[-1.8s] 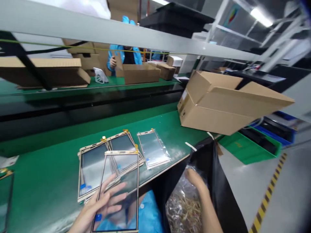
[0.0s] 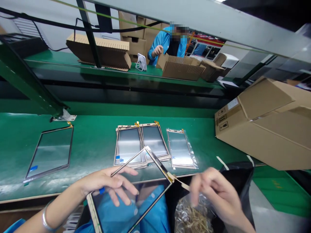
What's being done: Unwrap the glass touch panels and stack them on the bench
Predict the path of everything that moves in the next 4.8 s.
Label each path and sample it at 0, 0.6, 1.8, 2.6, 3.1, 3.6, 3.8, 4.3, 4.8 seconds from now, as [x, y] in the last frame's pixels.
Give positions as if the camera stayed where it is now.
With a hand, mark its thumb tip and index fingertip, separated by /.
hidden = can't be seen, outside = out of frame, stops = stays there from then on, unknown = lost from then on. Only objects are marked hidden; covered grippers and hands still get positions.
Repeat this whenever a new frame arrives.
glass touch panel: [130, 194] [132, 197] [136, 173] [145, 195] [140, 193] [138, 168] [148, 180] [151, 181] [145, 175]
tan adhesive backing strip: [182, 184] [182, 179] [219, 192] hidden hidden hidden hidden hidden hidden
left hand: [125, 183]/[136, 176] [123, 189]/[135, 181] [134, 166]/[139, 158] [141, 194]/[153, 186] [142, 188]/[151, 178] [136, 163]/[138, 153] [144, 180]/[148, 168] [141, 184]/[145, 174] [141, 178]/[143, 167]
right hand: [205, 187]/[208, 194] [199, 155]/[200, 156] [219, 195]/[219, 197] [174, 169]/[168, 168] [174, 182]/[170, 185] [216, 210]/[214, 213] [202, 184]/[195, 181] [183, 162]/[182, 169] [183, 158]/[179, 163]

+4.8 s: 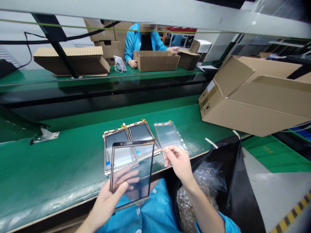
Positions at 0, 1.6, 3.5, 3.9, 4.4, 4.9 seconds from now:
glass touch panel: [132, 175] [106, 163] hidden hidden outside outside
glass touch panel: [169, 136] [169, 136] [172, 139] [160, 156] [137, 153] [134, 154]
clear plastic sleeve: [170, 137] [170, 137] [173, 139] [162, 155] [139, 152] [135, 154]
left hand: [127, 179]/[130, 168] [106, 167]/[109, 154] unknown
right hand: [164, 149]/[163, 155] [164, 162]/[166, 162] [185, 136]/[184, 140] [186, 154]/[186, 158] [144, 186]/[137, 181] [141, 187]/[133, 181]

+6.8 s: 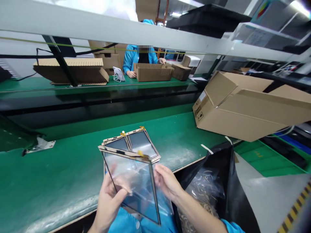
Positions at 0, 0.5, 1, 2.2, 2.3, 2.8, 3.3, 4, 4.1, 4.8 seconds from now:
glass touch panel: [132, 183] [140, 180] [146, 178] [128, 206] [127, 207] [123, 207] [120, 205] [119, 181] [113, 164] [123, 161]
clear plastic sleeve: [146, 188] [272, 190] [214, 180] [185, 189] stops
tan adhesive backing strip: hidden hidden hidden [151, 177] [151, 177] [149, 173] [186, 160] [160, 193] hidden hidden
right hand: [156, 164]/[157, 171] outside [203, 161]/[200, 159] [146, 166]/[142, 169] [144, 168]/[142, 172] [152, 170]/[149, 175] [191, 161]/[190, 159] [167, 204]/[167, 210] unknown

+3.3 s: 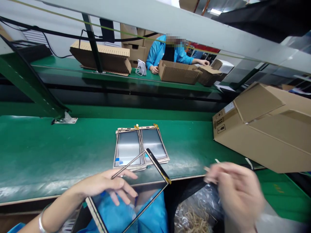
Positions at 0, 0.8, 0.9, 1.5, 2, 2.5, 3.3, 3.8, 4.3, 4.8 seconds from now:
glass touch panel: [129, 193] [131, 170] [127, 153] [139, 153] [133, 155] [132, 164] [124, 159] [0, 155] outside outside
tan adhesive backing strip: [208, 170] [172, 195] hidden hidden hidden hidden hidden hidden hidden hidden
left hand: [126, 184]/[136, 181] [130, 165]/[136, 159] [124, 151]/[129, 144] [130, 156]/[134, 144] [127, 159]/[132, 146] [126, 167]/[131, 151] [121, 170]/[121, 153] [7, 160]/outside unknown
right hand: [214, 174]/[214, 171] [178, 208]/[177, 214] unknown

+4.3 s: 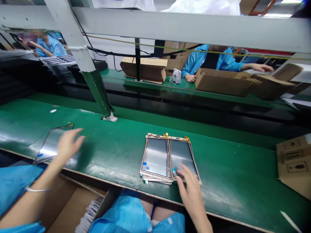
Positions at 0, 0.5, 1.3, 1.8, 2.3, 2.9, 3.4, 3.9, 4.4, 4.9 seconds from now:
glass touch panel: [156, 156] [158, 154] [158, 196] [153, 208] [155, 206] [154, 205] [157, 181] [164, 158] [163, 163] [173, 189]
tan adhesive backing strip: hidden hidden [177, 161] [187, 198] [192, 195] [199, 219] [216, 226] hidden hidden hidden
right hand: [179, 178]/[177, 172] [169, 171]/[166, 162] [192, 171]/[184, 174] [183, 180]/[181, 184] [197, 197]/[192, 200] [193, 187]/[189, 183] [211, 229]/outside unknown

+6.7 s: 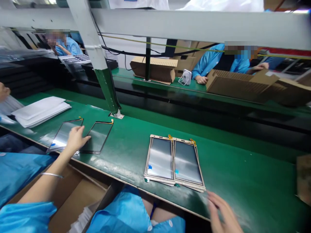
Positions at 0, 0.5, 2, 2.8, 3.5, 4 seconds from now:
left hand: [97, 133]/[94, 127] [156, 146]/[153, 138] [148, 170]/[150, 165] [142, 159]/[150, 168] [142, 161]/[149, 165] [164, 145]/[162, 142]

